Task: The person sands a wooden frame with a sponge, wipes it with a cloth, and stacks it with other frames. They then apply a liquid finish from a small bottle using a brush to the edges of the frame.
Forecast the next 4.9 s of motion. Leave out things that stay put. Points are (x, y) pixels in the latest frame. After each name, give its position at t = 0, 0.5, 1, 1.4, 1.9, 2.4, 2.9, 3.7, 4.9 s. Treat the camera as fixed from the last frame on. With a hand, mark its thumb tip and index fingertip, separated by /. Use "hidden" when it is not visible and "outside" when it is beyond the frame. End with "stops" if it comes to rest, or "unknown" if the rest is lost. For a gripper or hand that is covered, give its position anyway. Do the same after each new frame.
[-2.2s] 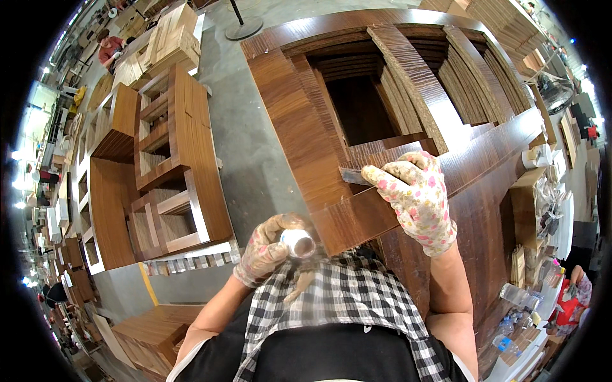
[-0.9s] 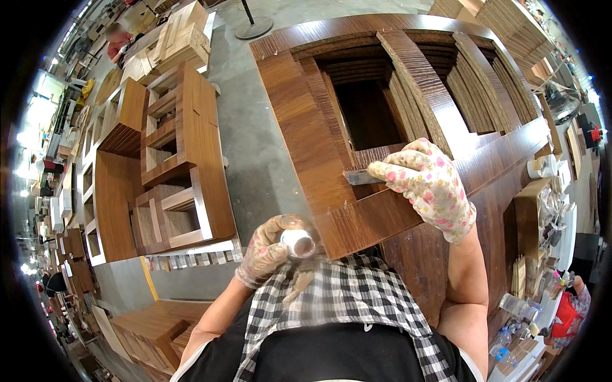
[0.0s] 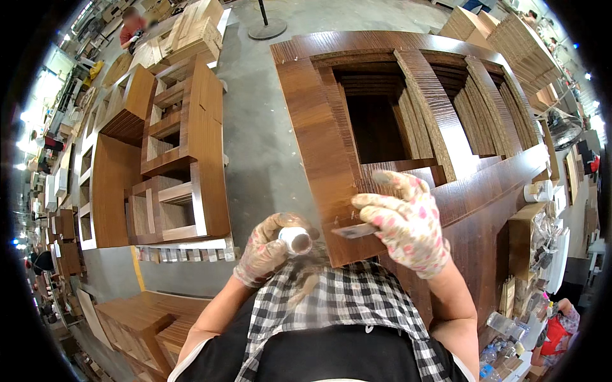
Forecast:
small white bottle: (295, 241) (294, 241) (290, 238) (287, 231) (252, 164) (256, 161) (268, 147) (247, 117) (250, 100)
flat metal scraper blade: (354, 230) (367, 193) (426, 178) (438, 182) (479, 251) (347, 242) (316, 197) (291, 159) hidden
left hand: (286, 246)/(299, 225) (282, 246)/(297, 225) (274, 241)/(291, 222) (266, 228)/(286, 211) (235, 159)/(259, 152) (245, 172)/(279, 156) (248, 150)/(284, 155) (229, 111)/(257, 130) (233, 92)/(259, 114)
right hand: (374, 220)/(369, 211) (379, 207)/(374, 189) (416, 194)/(414, 178) (425, 202)/(426, 179) (449, 257)/(483, 231) (323, 251)/(360, 221) (275, 199)/(295, 184) (268, 168)/(288, 160) (258, 129)/(276, 110)

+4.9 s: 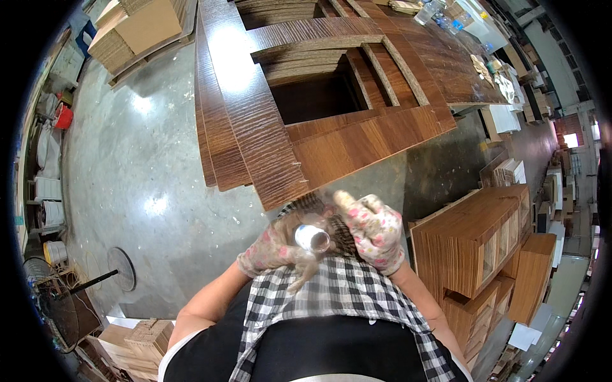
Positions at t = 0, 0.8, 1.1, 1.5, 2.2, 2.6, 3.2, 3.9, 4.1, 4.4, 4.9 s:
small white bottle: (312, 239) (308, 239) (311, 237) (316, 233) (356, 217) (357, 216) (348, 218) (340, 222) (338, 223) (335, 227) (331, 229)
flat metal scraper blade: hidden (370, 176) (371, 174) (399, 163) (441, 146) (411, 155) hidden hidden hidden hidden (358, 174)
left hand: (316, 260)/(322, 226) (313, 259)/(319, 227) (316, 258)/(320, 225) (317, 253)/(326, 220) (359, 239)/(363, 207) (359, 235)/(364, 203) (352, 236)/(355, 205) (341, 240)/(347, 207) (342, 241)/(347, 208) (340, 245)/(344, 214) (334, 246)/(339, 216)
right hand: (355, 215)/(346, 194) (378, 205)/(372, 184) (382, 201)/(379, 178) (401, 193)/(404, 171) (442, 168)/(448, 150) (409, 184)/(412, 164) (396, 199)/(393, 179) (403, 192)/(399, 173) (371, 222)/(359, 199) (362, 217)/(352, 198) (373, 206)/(369, 182)

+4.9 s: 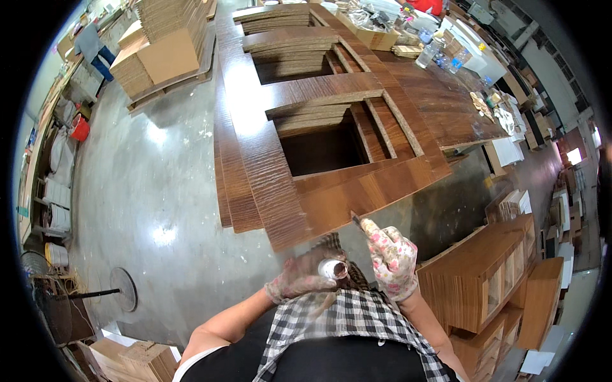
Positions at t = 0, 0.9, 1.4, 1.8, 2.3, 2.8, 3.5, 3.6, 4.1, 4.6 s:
small white bottle: (333, 269) (467, 229) (483, 179) (481, 136) (482, 119) (487, 114) (492, 116) (491, 117) (494, 112) (487, 106)
flat metal scraper blade: (357, 221) (478, 217) (490, 190) (494, 141) (478, 118) (484, 109) (496, 109) (493, 109) (497, 107) (491, 102)
small white bottle cap: hidden hidden (485, 112) (485, 112) (485, 111) (485, 110) (500, 110) (498, 110) (499, 107) (492, 101)
left hand: (335, 285)/(341, 258) (475, 238)/(470, 223) (490, 186)/(485, 175) (488, 140)/(483, 134) (489, 121)/(482, 117) (494, 116)/(486, 110) (498, 120)/(491, 111) (494, 121)/(489, 111) (499, 112)/(494, 110) (490, 110)/(482, 98)
right hand: (370, 248)/(366, 227) (481, 228)/(477, 218) (494, 197)/(492, 191) (496, 145)/(493, 139) (478, 122)/(480, 118) (484, 113)/(482, 105) (499, 115)/(494, 108) (495, 113)/(492, 108) (498, 112)/(493, 105) (492, 106)/(485, 96)

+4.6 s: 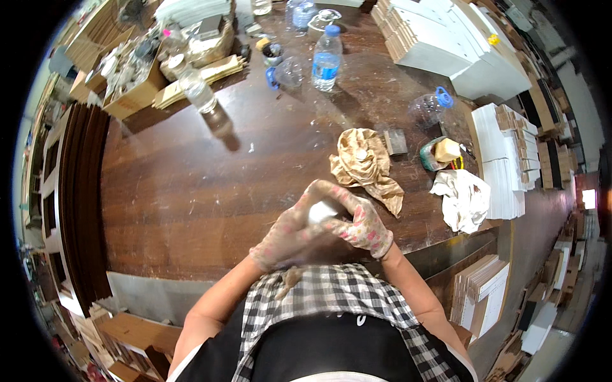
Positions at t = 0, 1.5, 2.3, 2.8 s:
small white bottle: (319, 214) (319, 214) (391, 118) (392, 117)
flat metal scraper blade: (337, 207) hidden hidden (406, 193)
small white bottle cap: (327, 210) (327, 211) (393, 114) (395, 113)
left hand: (328, 228)/(323, 182) (329, 221)/(318, 172) (313, 200)/(302, 162) (311, 206)/(305, 175)
right hand: (323, 223)/(323, 185) (330, 217)/(324, 197) (392, 114)/(402, 110) (409, 197)/(410, 196)

